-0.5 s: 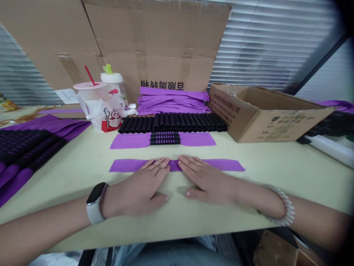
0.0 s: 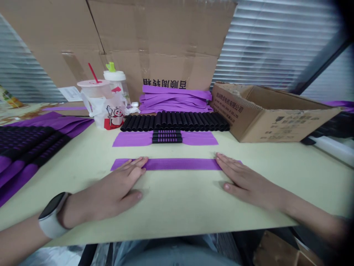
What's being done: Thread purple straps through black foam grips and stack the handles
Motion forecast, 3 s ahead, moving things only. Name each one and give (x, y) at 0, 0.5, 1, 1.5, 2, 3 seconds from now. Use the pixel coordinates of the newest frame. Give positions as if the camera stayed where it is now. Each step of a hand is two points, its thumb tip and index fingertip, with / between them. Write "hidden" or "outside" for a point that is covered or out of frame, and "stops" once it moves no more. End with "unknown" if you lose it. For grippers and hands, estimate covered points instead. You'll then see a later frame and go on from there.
purple fabric strap: (178, 164) (177, 166) (174, 166) (179, 165) (174, 165) (227, 168)
left hand: (139, 192)/(148, 171) (157, 167)/(162, 168) (165, 168)/(172, 166) (138, 171)/(143, 168) (118, 172)/(123, 166) (169, 177)/(173, 176)
right hand: (222, 186)/(215, 159) (201, 162)/(193, 155) (182, 168)/(177, 168) (229, 163)/(223, 165) (224, 162)/(219, 162) (177, 176)/(176, 176)

